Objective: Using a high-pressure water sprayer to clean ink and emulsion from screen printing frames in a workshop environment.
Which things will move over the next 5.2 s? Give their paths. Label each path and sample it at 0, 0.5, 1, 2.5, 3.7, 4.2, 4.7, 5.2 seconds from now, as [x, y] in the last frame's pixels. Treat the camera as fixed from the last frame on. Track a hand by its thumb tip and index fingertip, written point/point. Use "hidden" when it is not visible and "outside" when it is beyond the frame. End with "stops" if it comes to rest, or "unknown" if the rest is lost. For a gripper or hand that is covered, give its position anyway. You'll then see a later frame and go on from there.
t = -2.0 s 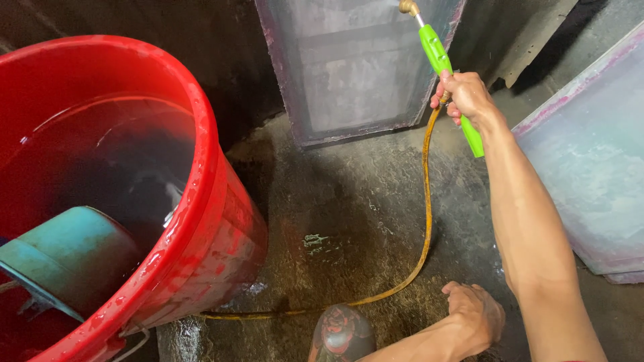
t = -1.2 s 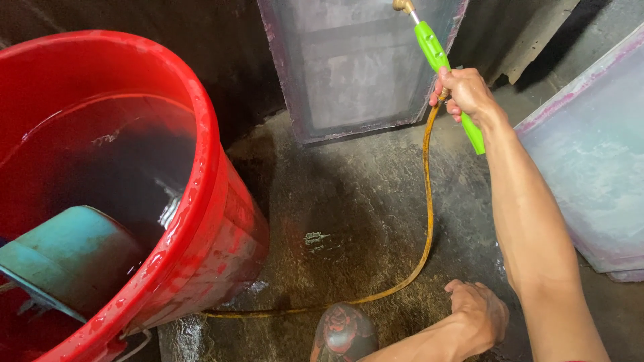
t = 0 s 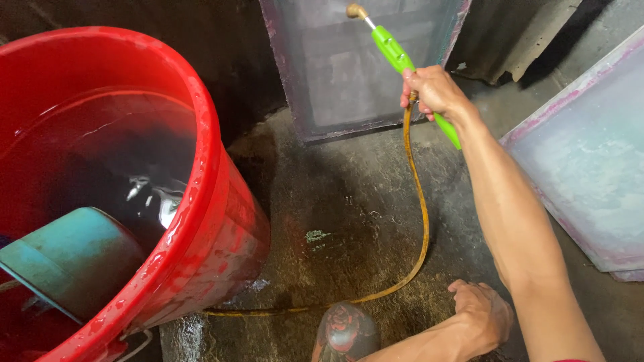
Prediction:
green spray wand with brass nozzle and yellow hose: [399, 58] [375, 36] [379, 60] [431, 80] [469, 111] [505, 154] [521, 172] [518, 180]
left hand: [501, 323]/[481, 287] [502, 321]/[479, 286] [495, 313]/[480, 287] [495, 315]/[484, 286] [481, 322]/[476, 289] [488, 343]/[475, 313] outside/[485, 329] [503, 356]/[489, 324]
right hand: [405, 73]/[409, 95] [380, 52]/[384, 81] [386, 71]/[392, 99] [433, 88]/[440, 112] [473, 124]/[484, 135] [512, 174]/[528, 177] [530, 189]/[541, 189] [526, 197]/[538, 197]

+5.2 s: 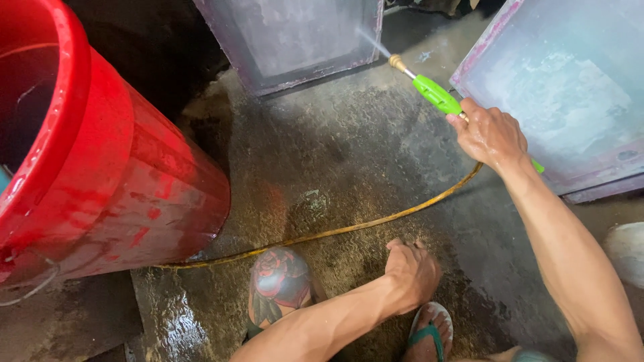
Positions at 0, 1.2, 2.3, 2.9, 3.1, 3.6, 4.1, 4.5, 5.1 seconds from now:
green spray wand with brass nozzle and yellow hose: [446, 103] [439, 111] [414, 124] [404, 128] [399, 129] [381, 133] [359, 141] [357, 140] [355, 133]
right hand: [453, 119]/[467, 118] [447, 126]/[464, 126] [423, 136]/[437, 133] [411, 140]/[427, 137] [408, 141]/[423, 136] [391, 144]/[407, 142] [373, 149]/[384, 146] [368, 148]/[383, 146] [365, 143]/[383, 142]

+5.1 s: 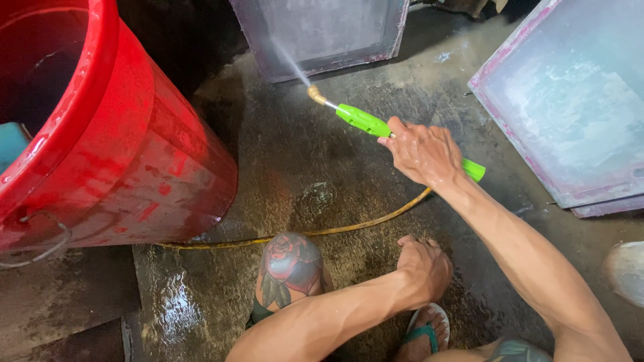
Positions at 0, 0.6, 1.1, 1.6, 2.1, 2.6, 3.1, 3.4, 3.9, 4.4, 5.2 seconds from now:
green spray wand with brass nozzle and yellow hose: [374, 126] [377, 107] [384, 86] [388, 84] [386, 89] [385, 77] [387, 63] [394, 56] [438, 39] [503, 22] [528, 18]
right hand: [384, 137]/[402, 137] [384, 123]/[405, 126] [391, 106]/[409, 111] [392, 109]/[412, 114] [391, 113]/[415, 119] [388, 107]/[414, 111] [390, 96]/[415, 99] [398, 90]/[424, 97] [438, 74]/[460, 87] [492, 58]/[507, 73] [518, 58]/[527, 75]

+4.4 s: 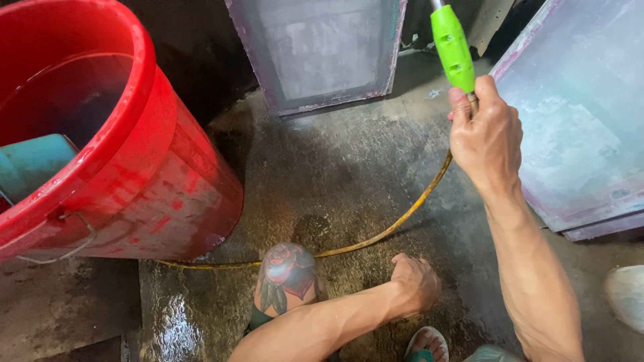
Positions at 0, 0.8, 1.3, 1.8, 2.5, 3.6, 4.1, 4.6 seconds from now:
green spray wand with brass nozzle and yellow hose: [459, 63] [479, 61] [476, 69] [453, 80] [445, 82] [417, 94] [409, 97] [407, 97]
right hand: [453, 91]/[467, 103] [475, 91]/[485, 105] [474, 97]/[486, 111] [454, 107]/[466, 119] [447, 108]/[462, 121] [422, 120]/[444, 128] [414, 125]/[435, 131] [413, 126]/[433, 132]

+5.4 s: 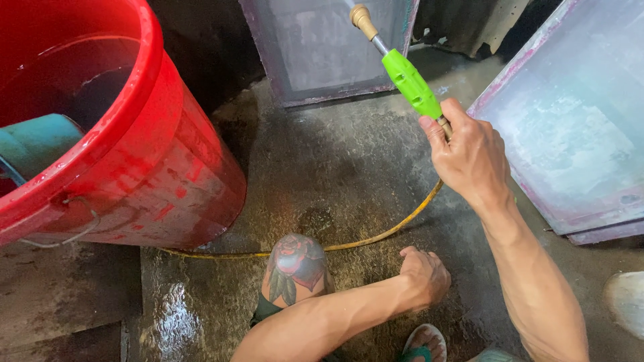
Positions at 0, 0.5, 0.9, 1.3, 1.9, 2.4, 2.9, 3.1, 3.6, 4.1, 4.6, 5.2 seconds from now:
green spray wand with brass nozzle and yellow hose: [419, 94] [415, 96] [415, 97] [413, 101] [410, 103] [408, 100] [417, 104] [426, 100] [438, 94] [461, 90] [470, 87] [481, 82]
left hand: [437, 284]/[438, 263] [436, 283]/[434, 259] [435, 288]/[439, 263] [435, 288]/[437, 262] [433, 292]/[432, 271] [421, 282]/[416, 261] [434, 293]/[427, 265] [428, 292]/[437, 263] [440, 283]/[442, 261] [445, 283]/[443, 262] stops
right hand: [424, 122]/[444, 128] [420, 124]/[441, 130] [420, 125]/[441, 131] [417, 128]/[439, 135] [418, 130]/[433, 139] [418, 126]/[427, 137] [420, 128]/[433, 136] [429, 126]/[447, 136] [441, 119]/[460, 129] [463, 115]/[473, 125] [470, 109]/[484, 123] [483, 105]/[493, 120]

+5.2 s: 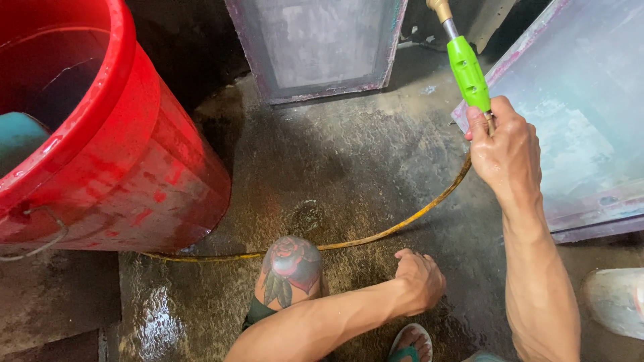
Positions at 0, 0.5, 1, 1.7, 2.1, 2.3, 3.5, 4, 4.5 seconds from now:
green spray wand with brass nozzle and yellow hose: [472, 85] [473, 85] [472, 82] [479, 79] [481, 76] [484, 75] [484, 69] [450, 72] [407, 77]
right hand: [474, 109]/[482, 123] [473, 111]/[482, 125] [471, 109]/[481, 125] [477, 107]/[486, 122] [478, 104]/[487, 119] [480, 103]/[487, 117] [481, 101]/[486, 118] [450, 104]/[461, 118] [409, 110]/[430, 122]

